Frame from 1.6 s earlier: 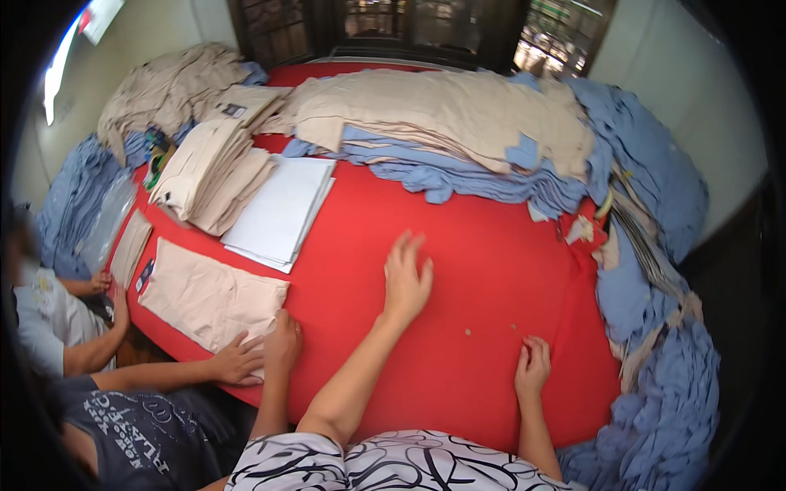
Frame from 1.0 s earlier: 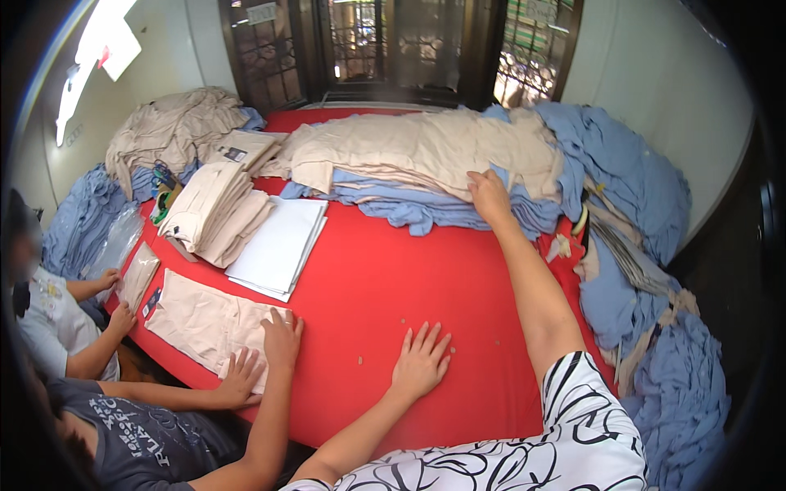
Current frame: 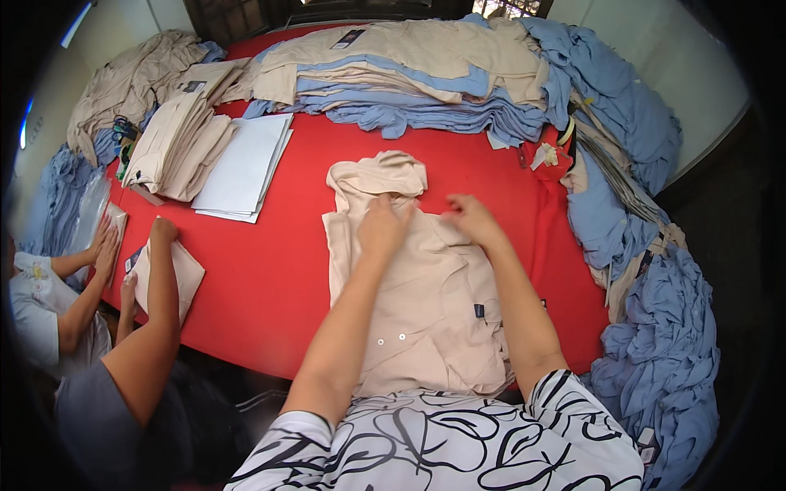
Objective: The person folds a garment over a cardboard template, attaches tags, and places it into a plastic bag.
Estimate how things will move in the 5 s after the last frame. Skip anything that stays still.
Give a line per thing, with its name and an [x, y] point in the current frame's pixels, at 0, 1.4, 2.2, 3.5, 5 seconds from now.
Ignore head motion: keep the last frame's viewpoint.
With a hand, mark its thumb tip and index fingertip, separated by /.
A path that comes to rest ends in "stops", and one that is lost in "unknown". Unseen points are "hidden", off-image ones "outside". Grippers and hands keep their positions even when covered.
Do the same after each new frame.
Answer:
beige shirt: [418, 288] [434, 263] [430, 271] [417, 263] [417, 263]
cardboard folding template: hidden hidden hidden outside [604, 167]
left hand: [405, 207]/[392, 205] [303, 364]/[304, 355] [357, 295]/[354, 272] [307, 195]/[307, 181] [295, 294]/[300, 284]
right hand: [450, 212]/[451, 202] [571, 332]/[572, 327] [528, 253]/[527, 243] [480, 486]/outside [629, 187]/[631, 188]

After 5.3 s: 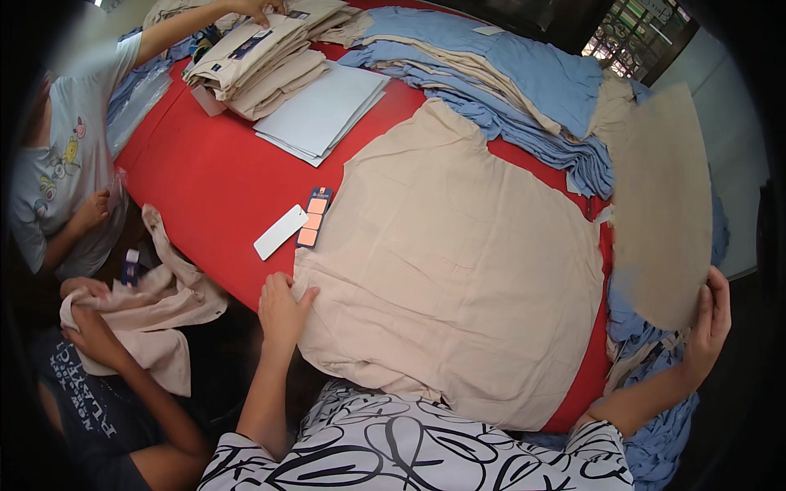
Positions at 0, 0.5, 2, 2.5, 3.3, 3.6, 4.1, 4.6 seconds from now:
cardboard folding template: [663, 209] [389, 246] [457, 288] [457, 288] [457, 288] [453, 289] [386, 237] [376, 243]
black thread snips: [588, 209] hidden [600, 208] [373, 219] [593, 206] stops
left hand: [308, 286]/[295, 278] [312, 244]/[309, 222] [313, 228]/[300, 214] [340, 204]/[342, 207] [330, 280]/[326, 281] [330, 302]/[322, 296] [326, 306]/[301, 266] [308, 292]/[281, 263]
right hand: [702, 279]/[694, 263] [463, 214]/[457, 205] [590, 206]/[590, 204] [374, 233]/[378, 219] [588, 203]/[600, 194] [507, 238]/[510, 221] [416, 205]/[423, 186] [397, 200]/[400, 185]

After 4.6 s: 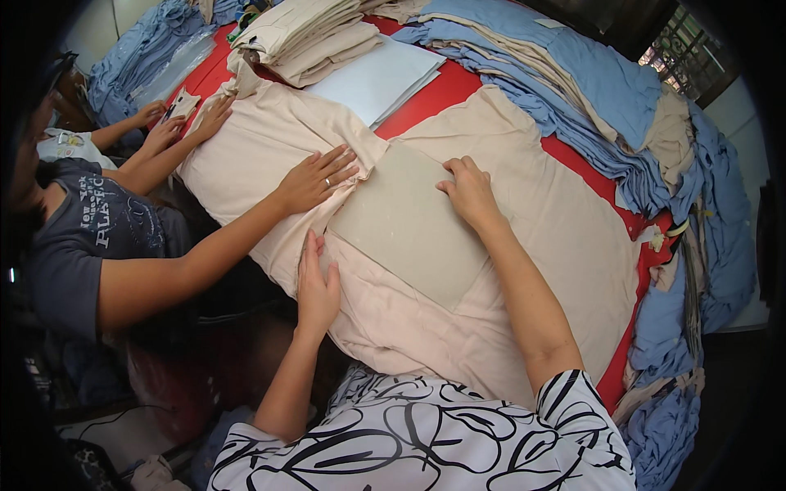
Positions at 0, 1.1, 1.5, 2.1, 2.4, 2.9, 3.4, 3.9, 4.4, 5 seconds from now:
beige shirt: [491, 252] [479, 290] [477, 304] [483, 311] [472, 297] [477, 291] [476, 297] [472, 296] [476, 297] [499, 279]
left hand: [337, 266]/[313, 233] [434, 244]/[419, 196] [409, 237]/[404, 204] [396, 215]/[397, 210] [400, 217]/[401, 203] [389, 235]/[395, 223] [400, 249]/[407, 209] [400, 248]/[400, 208] [404, 216]/[396, 208] [400, 206]/[403, 195]
right hand: [442, 184]/[447, 169] [435, 186]/[432, 162] [507, 233]/[495, 214] [605, 366]/[618, 350] [606, 324]/[623, 316] [464, 314]/[464, 299] [536, 303]/[550, 288] [542, 304]/[555, 286] [439, 340]/[435, 327] [549, 397]/[573, 394]

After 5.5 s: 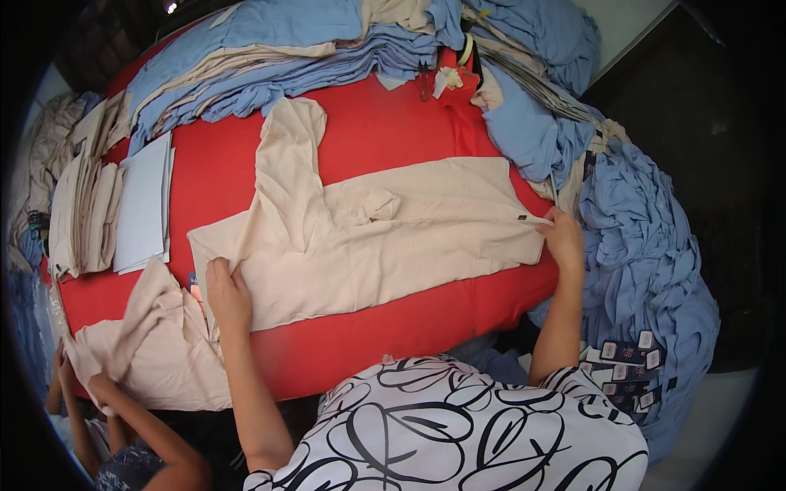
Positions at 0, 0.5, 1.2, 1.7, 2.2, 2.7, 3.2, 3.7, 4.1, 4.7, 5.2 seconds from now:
beige shirt: [375, 233] [363, 232] [363, 237] [344, 239] [348, 241] [356, 240] [373, 237] [343, 245] [337, 246] [335, 247] [288, 254]
left hand: [234, 268]/[226, 261] [219, 261]/[212, 261] [244, 256]/[235, 257] [248, 249]/[236, 253] [237, 244]/[233, 251] [232, 256]/[234, 241] [384, 269]/[377, 233] [362, 266]/[352, 238] [333, 261]/[335, 236] [351, 257]/[333, 229] [251, 262]/[248, 251]
right hand: [540, 227]/[546, 218] [483, 175]/[491, 161] [492, 174]/[498, 160] [258, 134]/[262, 123] [394, 239]/[378, 237] [382, 238]/[377, 206] [520, 223]/[539, 212] [420, 246]/[425, 221] [450, 221]/[459, 198] [449, 226]/[448, 188] [360, 241]/[356, 218]

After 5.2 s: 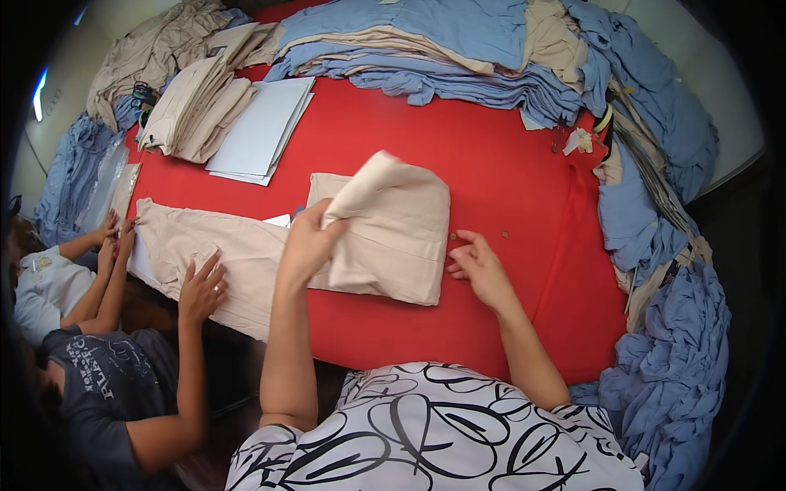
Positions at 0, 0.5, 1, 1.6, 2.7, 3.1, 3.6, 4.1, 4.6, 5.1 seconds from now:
beige shirt: [383, 233] [436, 230] [476, 221] [471, 228] [469, 232] [469, 235] [474, 263] [447, 237] [446, 229] [446, 229]
navy and white hang tags: [281, 221] [281, 221] [281, 221] [281, 221] [281, 221] [281, 221] [281, 221] [281, 221] [461, 232] [465, 249]
left hand: [347, 224]/[347, 214] [390, 238]/[368, 240] [426, 267]/[411, 226] [431, 258]/[418, 256] [426, 265]/[409, 267] [418, 274]/[400, 258] [389, 187]/[403, 151] [405, 164]/[402, 163] [447, 247]/[427, 222] [463, 249]/[446, 220]
right hand: [452, 251]/[456, 231] [489, 221]/[499, 183] [432, 243]/[425, 216] [509, 272]/[512, 273] [496, 283]/[515, 275] [499, 285]/[520, 279] [581, 236]/[570, 228] [498, 179]/[498, 170] [461, 235]/[467, 212] [487, 256]/[480, 233]

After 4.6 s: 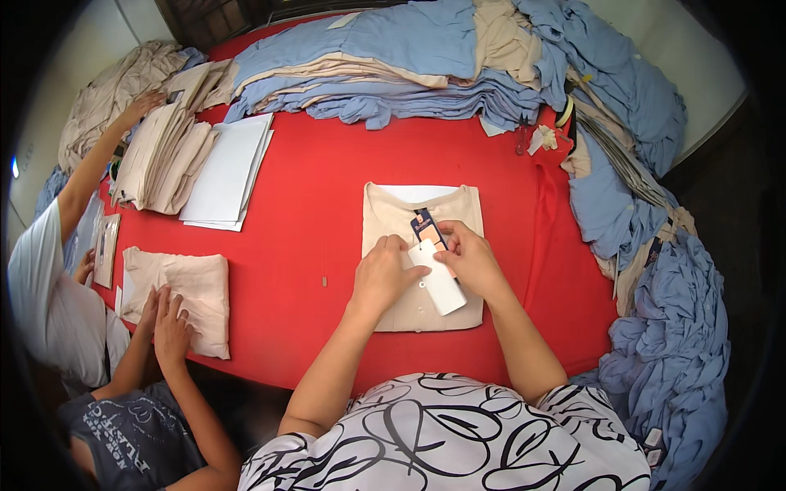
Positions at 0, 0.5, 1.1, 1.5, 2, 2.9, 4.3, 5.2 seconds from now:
navy and white hang tags: [434, 258] [434, 270] [440, 266] [430, 270] [425, 265] [421, 265] [426, 278] [426, 278]
left hand: [424, 269]/[402, 247] [440, 271]/[420, 243] [421, 261]/[427, 260] [417, 272]/[410, 259] [418, 262]/[425, 253] [430, 326]/[438, 295] [481, 429]/[487, 427] outside/[461, 490]
right hand: [437, 256]/[440, 232] [464, 275]/[454, 253] [431, 290]/[449, 250] [437, 282]/[438, 262] [456, 259]/[444, 251] [505, 281]/[511, 265] outside [475, 489]/outside

